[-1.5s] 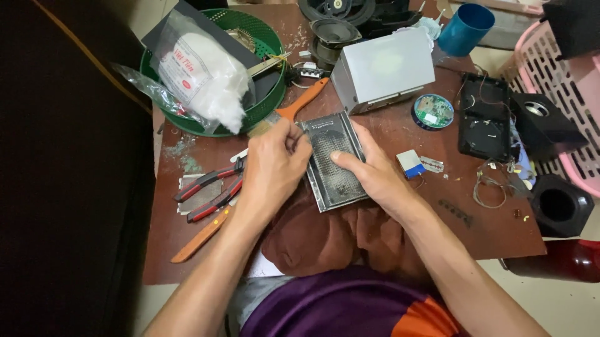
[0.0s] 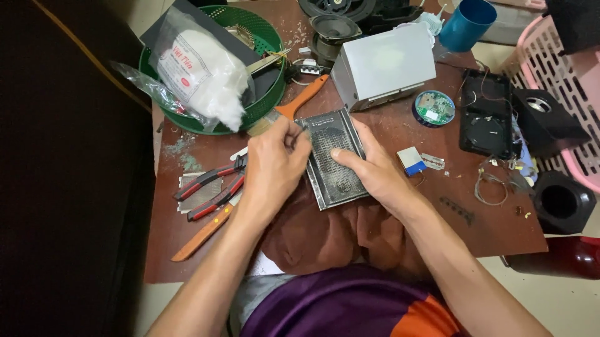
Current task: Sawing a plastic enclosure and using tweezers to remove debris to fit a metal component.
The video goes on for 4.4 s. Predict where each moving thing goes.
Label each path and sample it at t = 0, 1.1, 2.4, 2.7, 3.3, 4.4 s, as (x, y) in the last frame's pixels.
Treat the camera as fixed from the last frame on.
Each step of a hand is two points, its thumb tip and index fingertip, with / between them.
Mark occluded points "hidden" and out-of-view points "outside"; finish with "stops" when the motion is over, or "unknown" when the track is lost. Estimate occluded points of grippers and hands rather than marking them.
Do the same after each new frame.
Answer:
small metal razor blade: (302, 133) (307, 152) (305, 141) (303, 138) (303, 138) (302, 131)
left hand: (305, 139)/(302, 144) (312, 157)/(307, 164) (309, 145)/(303, 151) (308, 143)/(301, 149) (306, 144)/(300, 150) (304, 136)/(298, 141)

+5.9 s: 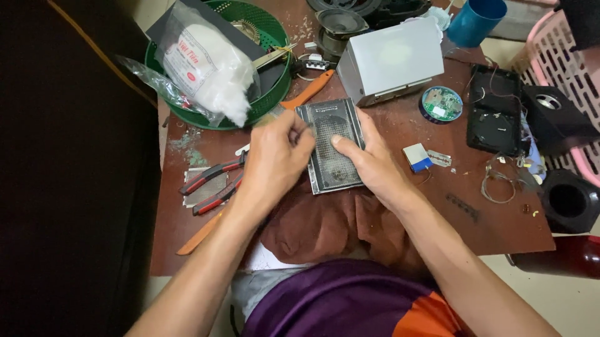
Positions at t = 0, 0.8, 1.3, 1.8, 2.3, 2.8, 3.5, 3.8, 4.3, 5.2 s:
black speaker panel with metal grille: (333, 146) (334, 146) (335, 145) (334, 149) (344, 143) (357, 141) stops
small metal razor blade: (306, 128) (302, 110) (303, 108) (295, 116) (288, 123) (308, 122) (315, 140) (312, 135) stops
left hand: (306, 135)/(303, 140) (297, 112)/(299, 116) (305, 114)/(297, 114) (296, 109)/(293, 114) (286, 125)/(286, 129) (315, 127)/(313, 128) (319, 142)/(312, 145) (316, 141)/(307, 144) (317, 136)/(309, 138) (318, 139)/(310, 144)
right hand: (329, 143)/(345, 109) (329, 143)/(342, 109) (329, 142)/(344, 108) (326, 148)/(334, 108) (324, 179)/(343, 111) (315, 170)/(337, 110) (322, 173)/(335, 109) (317, 174)/(336, 108) stops

